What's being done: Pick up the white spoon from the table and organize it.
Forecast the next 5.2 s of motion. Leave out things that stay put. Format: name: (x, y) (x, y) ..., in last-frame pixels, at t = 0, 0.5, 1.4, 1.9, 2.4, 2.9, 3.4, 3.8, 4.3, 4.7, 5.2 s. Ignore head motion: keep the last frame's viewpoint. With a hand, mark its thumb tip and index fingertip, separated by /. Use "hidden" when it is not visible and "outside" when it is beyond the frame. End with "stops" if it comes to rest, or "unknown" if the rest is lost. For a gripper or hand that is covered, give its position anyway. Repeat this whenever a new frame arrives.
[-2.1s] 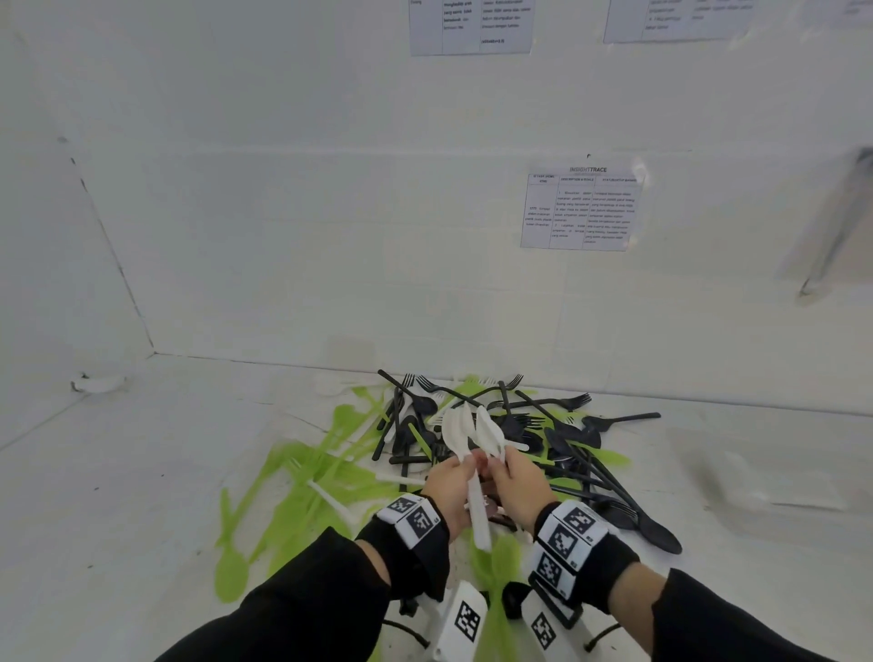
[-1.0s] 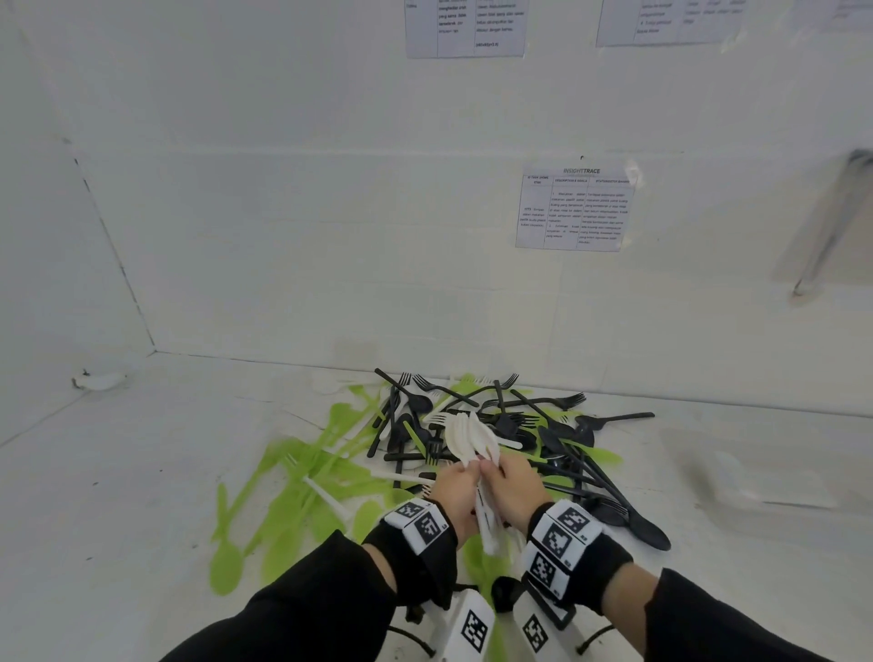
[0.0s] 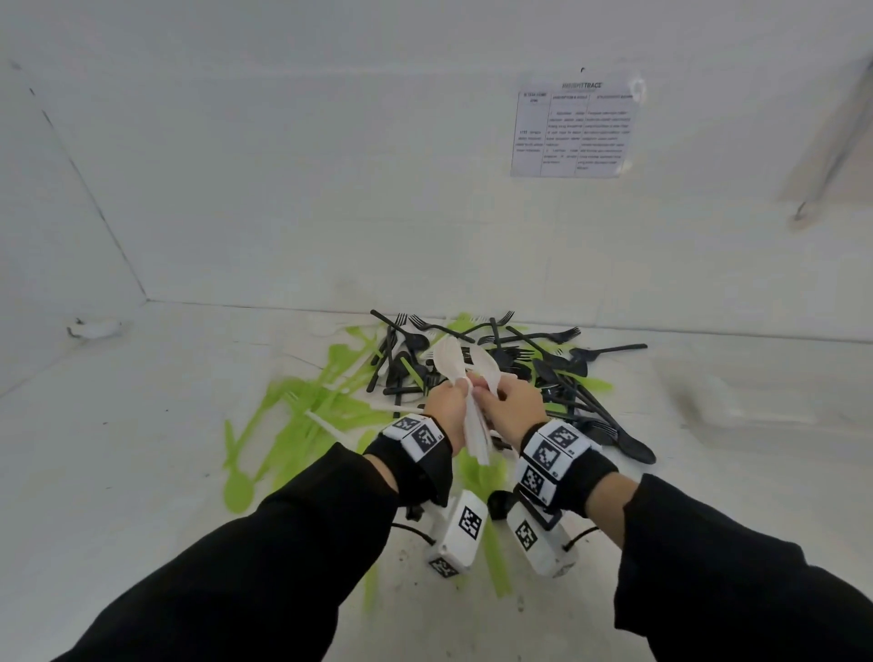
bunch of white plastic spoons: (472, 392) (462, 392) (406, 395) (354, 379) (338, 375) (344, 386) (348, 385) (342, 376) (335, 369) (330, 372) (328, 363)
white plastic spoon: hidden hidden hidden hidden hidden (308, 303) (308, 303) (308, 303) (308, 303) (308, 303) (318, 319)
left hand: (461, 389)/(487, 386) (460, 390)/(476, 385) (403, 394)/(430, 393) (351, 365)/(364, 367) (335, 361)/(347, 361) (342, 370)/(352, 370) (345, 371)/(356, 368) (342, 359)/(351, 360) (334, 360)/(345, 360) (319, 358)/(337, 357) (322, 347)/(334, 346)
right hand: (473, 381)/(467, 394) (475, 387)/(483, 368) (399, 394)/(396, 390) (393, 318)/(395, 320) (392, 344)/(402, 343) (414, 353)/(433, 349) (404, 331)/(425, 340) (401, 343)/(417, 343) (336, 371)/(340, 366) (328, 366)/(325, 363) (326, 353)/(338, 357)

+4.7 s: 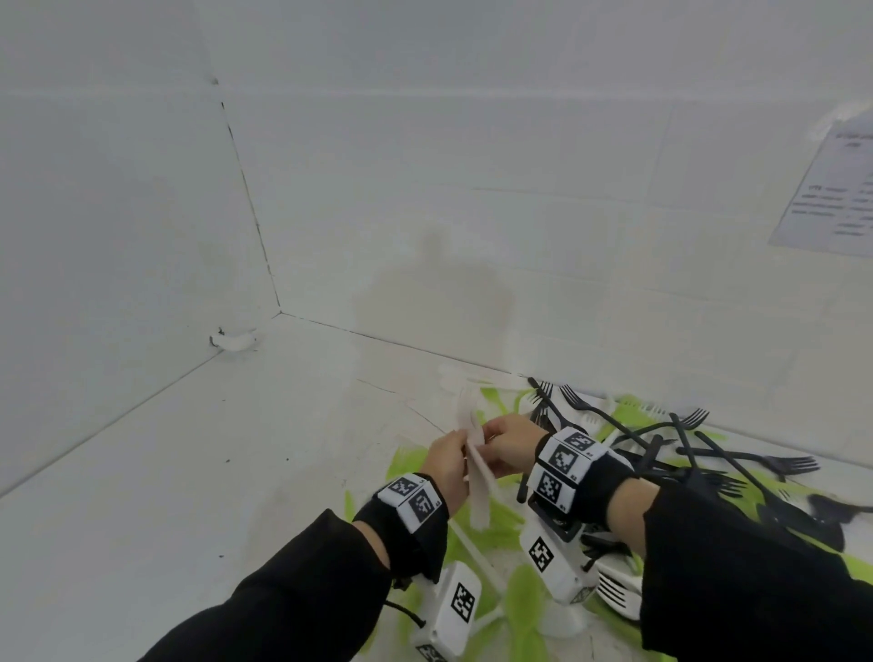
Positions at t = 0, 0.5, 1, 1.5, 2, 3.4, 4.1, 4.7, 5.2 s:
bunch of white plastic spoons: (476, 464) (471, 447) (442, 439) (451, 442) (520, 489) (585, 588) (612, 630) (590, 637) (536, 574)
white plastic spoon: (467, 379) (465, 387) (463, 393) (484, 337) hidden hidden hidden hidden hidden
left hand: (463, 441)/(485, 446) (467, 427)/(479, 425) (440, 417)/(448, 417) (449, 418)/(456, 420) (516, 462)/(531, 467) (573, 571)/(596, 563) (588, 611)/(599, 600) (574, 627)/(600, 614) (543, 547)/(565, 563)
right hand: (473, 455)/(473, 454) (472, 438)/(482, 439) (488, 393)/(481, 384) (490, 355)/(497, 352) (529, 488)/(533, 483) (606, 610)/(604, 574) (631, 646)/(627, 619) (588, 637)/(594, 626) (534, 570)/(536, 559)

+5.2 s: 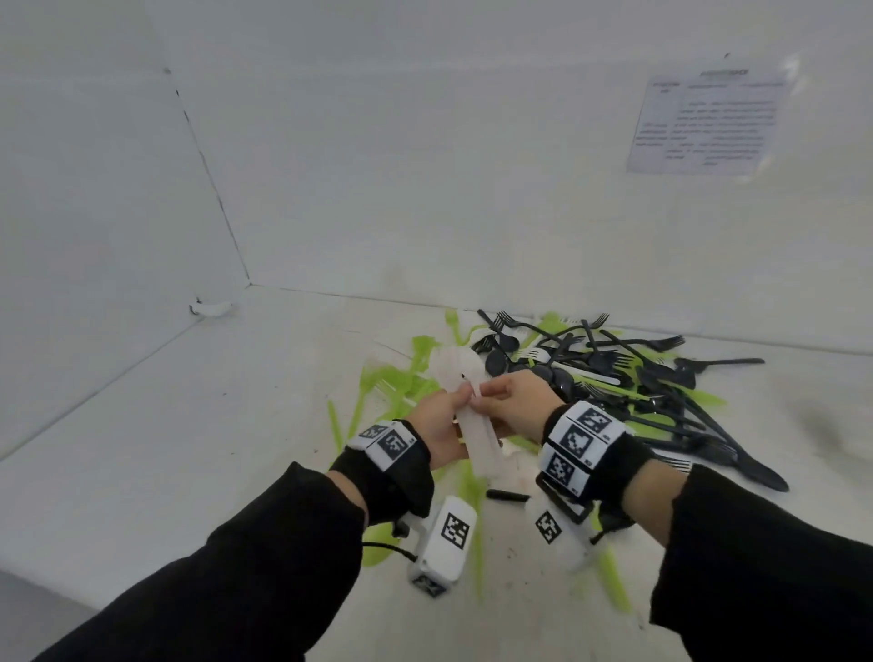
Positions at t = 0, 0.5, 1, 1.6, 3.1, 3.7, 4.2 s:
bunch of white plastic spoons: (469, 407) (449, 399) (412, 411) (435, 417) (475, 416) (540, 423) (519, 420)
white plastic spoon: hidden (513, 439) (513, 439) (513, 439) (545, 360) hidden hidden
left hand: (472, 388)/(488, 397) (458, 368)/(477, 377) (429, 395)/(431, 397) (452, 406)/(449, 404) (494, 398)/(491, 405) (554, 409)/(565, 410) (534, 403)/(532, 407)
right hand: (466, 402)/(470, 400) (465, 369)/(467, 388) (496, 429)/(472, 399) (540, 422)/(540, 419) (546, 369)/(545, 371) (553, 392)/(552, 385) (561, 442)/(554, 421)

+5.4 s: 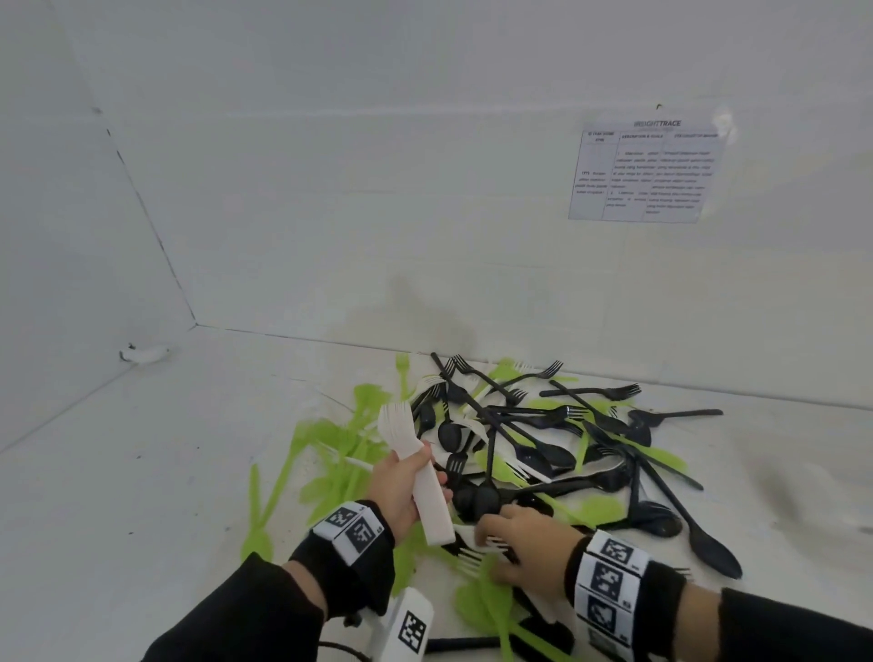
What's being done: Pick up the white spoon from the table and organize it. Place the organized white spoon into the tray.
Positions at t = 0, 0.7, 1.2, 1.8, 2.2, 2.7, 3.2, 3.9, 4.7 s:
bunch of white plastic spoons: (417, 472) (412, 436) (458, 468) (496, 490) (496, 502) (554, 542) (752, 537) outside outside
left hand: (433, 450)/(433, 453) (429, 420)/(430, 422) (472, 469)/(475, 458) (492, 461)/(520, 481) (500, 464)/(531, 487) (578, 553)/(593, 561) (741, 591)/(715, 524) (798, 464)/(765, 436) (788, 457)/(762, 439)
right hand: (490, 571)/(475, 539) (490, 416)/(472, 389) (524, 444)/(507, 436) (506, 450)/(499, 466) (502, 466)/(501, 460) (549, 484)/(536, 490) (689, 543)/(727, 565) outside outside/(862, 508)

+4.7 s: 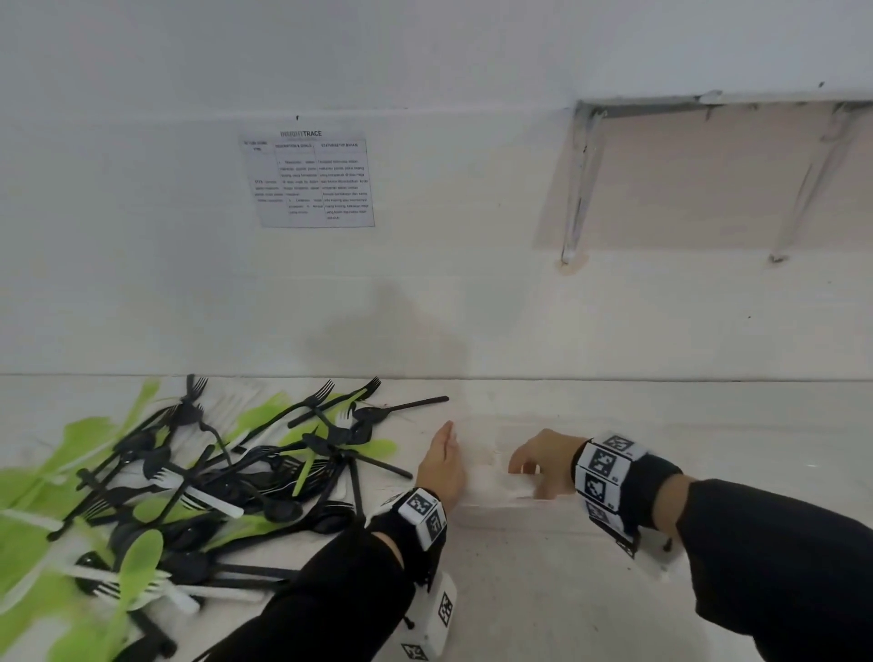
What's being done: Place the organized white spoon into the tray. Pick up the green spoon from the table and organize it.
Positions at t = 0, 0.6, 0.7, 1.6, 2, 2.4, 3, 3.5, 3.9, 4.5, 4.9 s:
bunch of green plastic spoons: (134, 587) (134, 587) (134, 587) (134, 587) (134, 587) (134, 587) (134, 587) (134, 587) (134, 587) (122, 565) (114, 550)
left hand: (451, 435)/(449, 420) (455, 431)/(449, 416) (454, 431)/(448, 417) (456, 452)/(442, 421) (458, 431)/(447, 411) (458, 435)/(448, 413) (459, 449)/(447, 416) (461, 454)/(450, 415) (472, 456)/(450, 419) (150, 539)/(125, 530) (117, 557)/(88, 573)
right hand: (531, 491)/(508, 470) (540, 497)/(520, 486) (541, 492)/(518, 480) (537, 491)/(517, 479) (524, 499)/(512, 472) (537, 492)/(527, 448) (543, 489)/(532, 443) (547, 480)/(551, 458) (533, 477)/(530, 438) (276, 495)/(259, 506) (141, 544)/(120, 552)

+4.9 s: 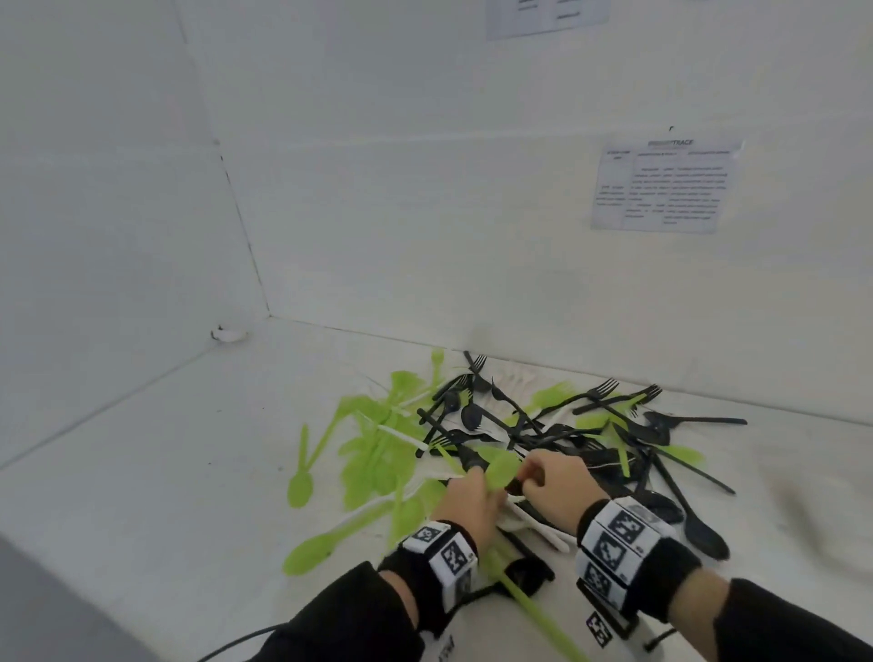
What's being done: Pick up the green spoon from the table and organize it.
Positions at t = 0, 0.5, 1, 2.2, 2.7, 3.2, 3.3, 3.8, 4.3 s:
bunch of green plastic spoons: (499, 478) (448, 498) (481, 530) (478, 556) (495, 519) (483, 520) (483, 517) (457, 501) (437, 470)
green plastic spoons: hidden (399, 543) (423, 507) (406, 529) (402, 523) (412, 522) (416, 526) (418, 501) hidden
left hand: (501, 485)/(482, 490) (413, 504)/(394, 498) (424, 526)/(405, 487) (379, 538)/(382, 519) (393, 535)/(377, 524) (389, 525)/(393, 518) (395, 524)/(398, 522) (404, 521)/(401, 519) (437, 499)/(437, 505)
right hand: (527, 479)/(517, 481) (460, 499)/(465, 488) (463, 505)/(473, 504) (471, 586)/(497, 580) (478, 525)/(515, 543) (462, 519)/(478, 542) (464, 515)/(480, 534) (452, 505)/(455, 526) (446, 464)/(442, 485)

